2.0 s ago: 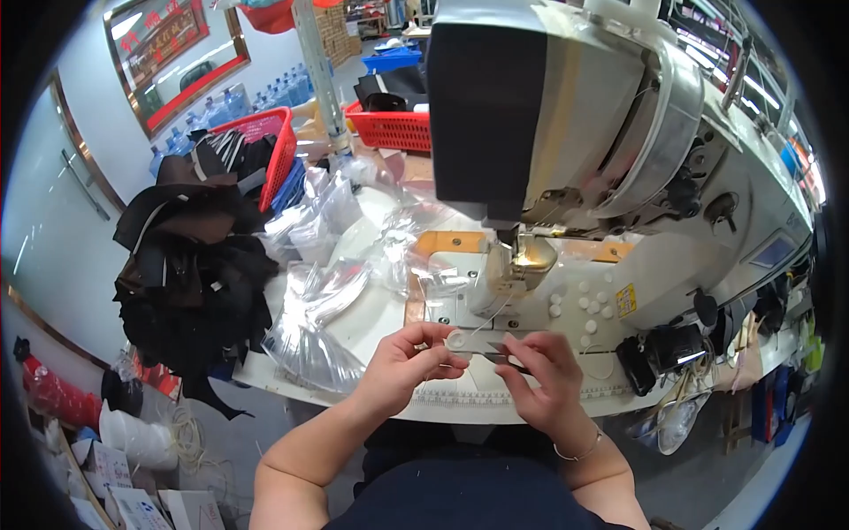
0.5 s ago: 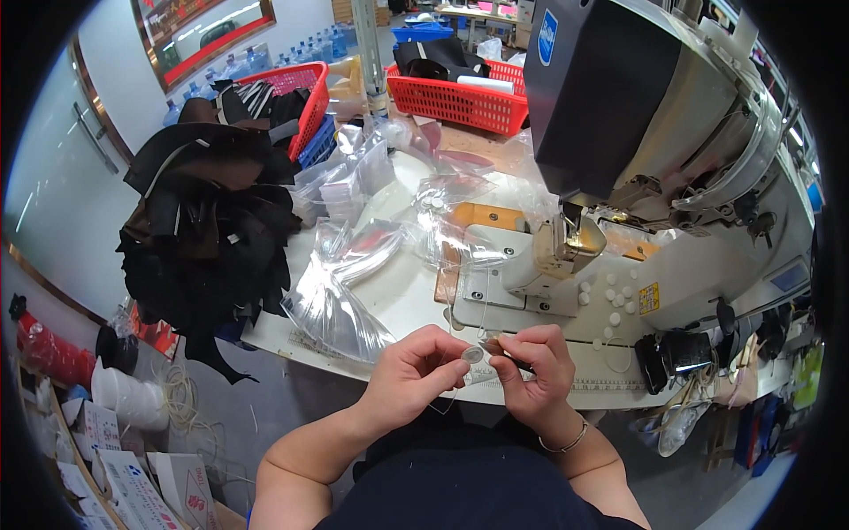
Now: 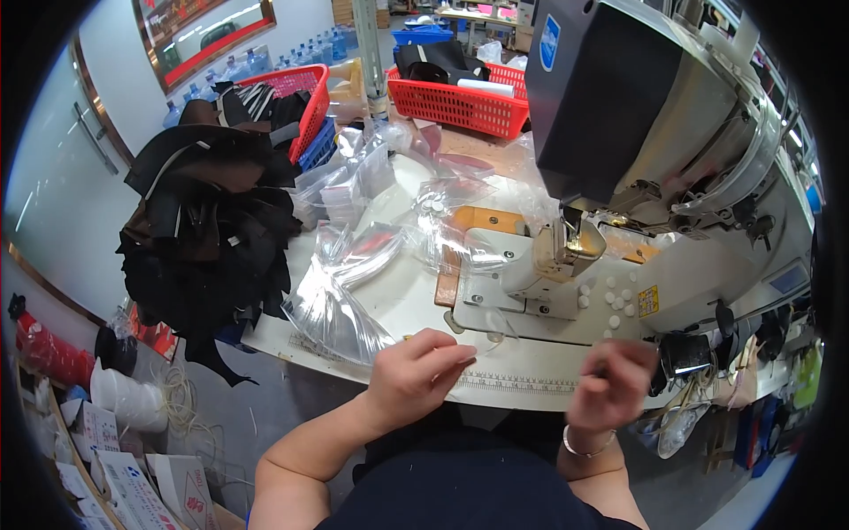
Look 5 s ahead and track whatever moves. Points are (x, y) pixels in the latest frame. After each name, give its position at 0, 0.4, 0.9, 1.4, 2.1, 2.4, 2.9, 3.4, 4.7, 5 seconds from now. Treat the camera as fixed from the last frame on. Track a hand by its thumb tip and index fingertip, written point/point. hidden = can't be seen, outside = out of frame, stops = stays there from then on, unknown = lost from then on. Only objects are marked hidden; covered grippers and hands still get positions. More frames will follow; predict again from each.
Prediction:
green and blue thread snips: (508, 360) (509, 365) (502, 363) (556, 345) (485, 361) (489, 358) (488, 364) (487, 357) (514, 378) (527, 365)
clear plastic strap with white disc: (478, 347) (465, 357) (470, 363) (455, 345) (442, 366) (445, 364) (444, 365) (442, 358) (401, 178) hidden
left hand: (465, 358)/(470, 352) (445, 372)/(461, 372) (454, 374)/(469, 381) (447, 349)/(444, 341) (427, 369)/(454, 352) (429, 366)/(456, 353) (445, 363)/(456, 356) (430, 347)/(453, 347) (420, 208)/(401, 169) (468, 312)/(473, 283)
right hand: (589, 386)/(605, 352) (509, 376)/(521, 351) (496, 370)/(505, 354) (531, 367)/(553, 327) (457, 378)/(458, 344) (459, 374)/(460, 342) (456, 380)/(460, 345) (456, 370)/(462, 336) (512, 381)/(518, 366) (523, 376)/(536, 353)

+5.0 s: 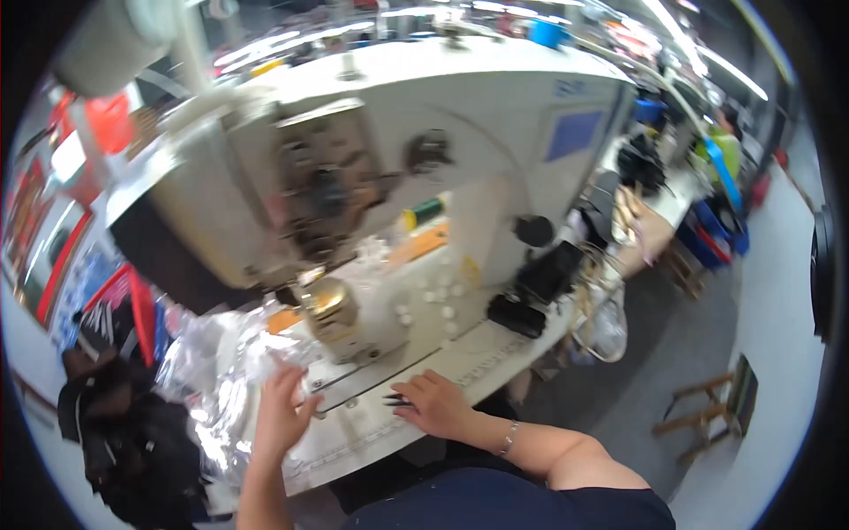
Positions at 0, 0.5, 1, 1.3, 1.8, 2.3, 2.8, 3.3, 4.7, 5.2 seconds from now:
green and blue thread snips: (402, 400) (420, 381) stops
curved beige strap: hidden hidden hidden hidden (640, 232) (635, 205) (638, 233) (636, 217) (338, 355) (326, 369)
left hand: (317, 398)/(304, 375) (389, 441)/(391, 434) (390, 437)/(394, 428) (390, 439)/(396, 429) (391, 433)/(394, 424) (441, 431)/(449, 421) (436, 437)/(449, 425) (441, 438)/(451, 428) (302, 331)/(307, 342) (294, 348)/(296, 345)
right hand: (405, 411)/(397, 388) (586, 289)/(589, 284) (625, 245)/(627, 248) (619, 238)/(622, 241) (652, 228)/(654, 232) (633, 214)/(633, 217) (627, 248)/(626, 247) (658, 217)/(658, 221) (350, 293)/(350, 281) (344, 297)/(332, 286)

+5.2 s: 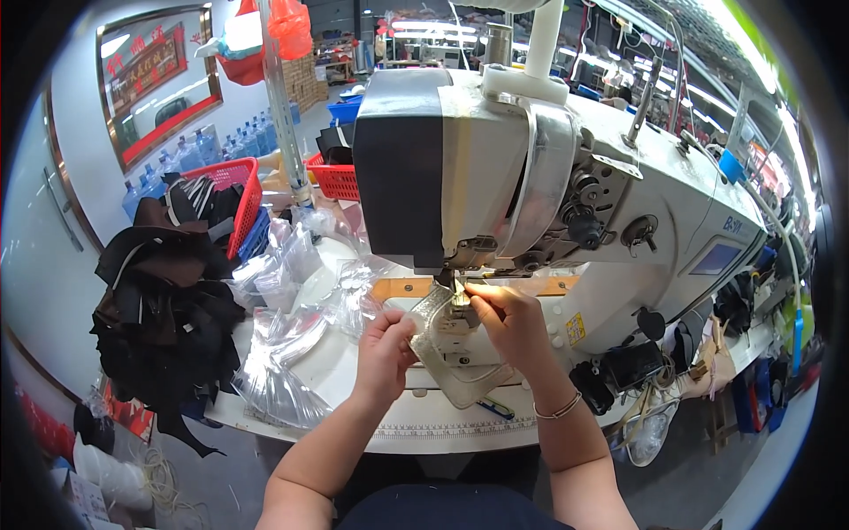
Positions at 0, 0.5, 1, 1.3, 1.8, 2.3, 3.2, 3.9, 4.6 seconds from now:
curved beige strap: (428, 355) (421, 355) (420, 346) (420, 350) (361, 449) (351, 457) (364, 445) (373, 443) (387, 430)
black tension knob: (585, 228) (585, 228) (585, 228) (585, 228) hidden hidden (591, 232) (581, 227) (561, 219)
left hand: (408, 322)/(410, 321) (405, 315)/(405, 315) (404, 307)/(406, 303) (426, 310)/(426, 300) (378, 416)/(388, 396) (366, 429)/(376, 408) (377, 419)/(382, 401) (385, 417)/(390, 400) (395, 410)/(396, 392)
right hand: (480, 301)/(473, 287) (480, 305)/(474, 287) (478, 303)/(472, 286) (489, 317)/(489, 305) (427, 397)/(420, 397) unknown

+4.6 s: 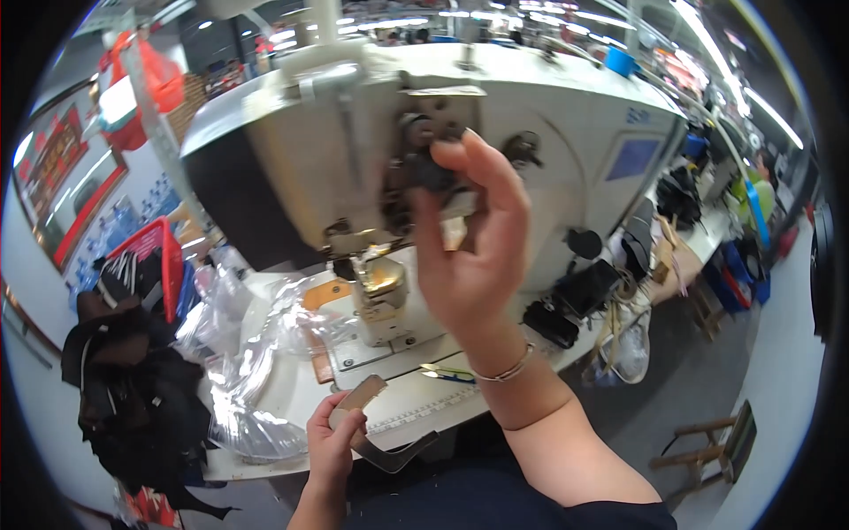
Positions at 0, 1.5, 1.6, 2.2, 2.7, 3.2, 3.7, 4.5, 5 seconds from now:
green and blue thread snips: (448, 374) (448, 374) (448, 374) (439, 374) (460, 339) stops
black tension knob: (428, 172) (490, 149) stops
small white disc: hidden hidden hidden hidden hidden hidden (415, 398) (390, 412) (377, 416)
clear plastic strap: hidden hidden hidden hidden (237, 412) (252, 417) (335, 406) (386, 417) (383, 422)
left hand: (358, 413)/(353, 395) (456, 427)/(458, 410) (419, 420)/(418, 405) (232, 396)/(215, 386) (238, 404)/(209, 392) (240, 422)/(240, 411) (337, 419)/(341, 398) (366, 428)/(374, 409) (371, 421)/(374, 402)
right hand: (423, 186)/(474, 136) (488, 324)/(495, 321) (494, 324)/(500, 324) (456, 381)/(456, 373) (458, 353)/(457, 349) (429, 376)/(428, 372) (422, 390)/(421, 385) (398, 412)/(400, 410) (387, 412)/(391, 396)

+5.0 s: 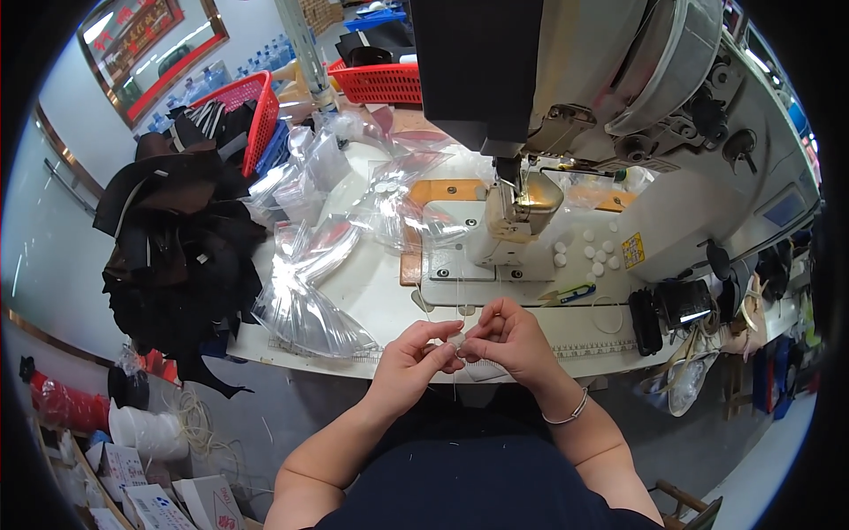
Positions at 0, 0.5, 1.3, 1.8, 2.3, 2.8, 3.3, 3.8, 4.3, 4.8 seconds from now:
small white disc: (458, 344) (458, 345) (456, 343) (459, 348) (453, 338) (474, 190) (506, 205) stops
clear plastic strap: (462, 352) (462, 354) (463, 353) (463, 356) (459, 347) (473, 210) (494, 226) (499, 227) stops
left hand: (451, 348)/(460, 328) (453, 348)/(461, 335) (455, 344)/(458, 335) (452, 352)/(455, 343) (448, 341)/(447, 336) (458, 185)/(459, 185) (491, 195)/(498, 200) (493, 198)/(499, 201) (500, 198)/(507, 193) (493, 197)/(502, 190)
right hand: (470, 343)/(481, 327) (471, 346)/(483, 326) (469, 354)/(467, 345) (472, 355)/(468, 351) (515, 320)/(512, 319) (576, 307)/(575, 296) stops

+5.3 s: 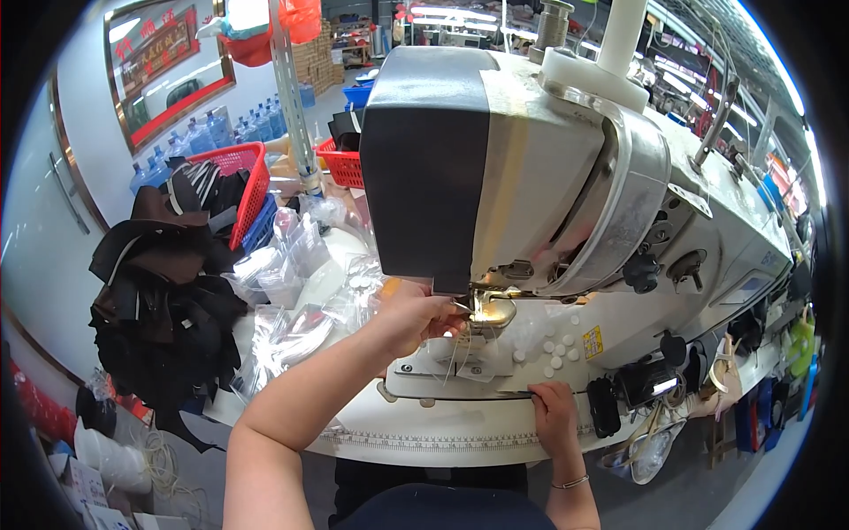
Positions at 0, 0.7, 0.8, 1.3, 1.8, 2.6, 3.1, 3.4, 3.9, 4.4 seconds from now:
green and blue thread snips: (525, 392) (524, 392) (524, 392) (586, 383) (516, 355) (513, 343) (542, 345) (507, 378) (558, 337) (548, 324)
clear plastic strap: (462, 331) (466, 329) (468, 328) (457, 317) (466, 323) (463, 322) (459, 326) (458, 339) (481, 328) (477, 331)
left hand: (453, 305)/(458, 301) (452, 305)/(449, 310) (452, 306)/(449, 311) (445, 299)/(444, 276) (461, 313)/(459, 299) (459, 311)/(468, 309) (452, 298)/(452, 302) (458, 309)/(460, 310) (460, 310)/(457, 317) (444, 289)/(444, 270)

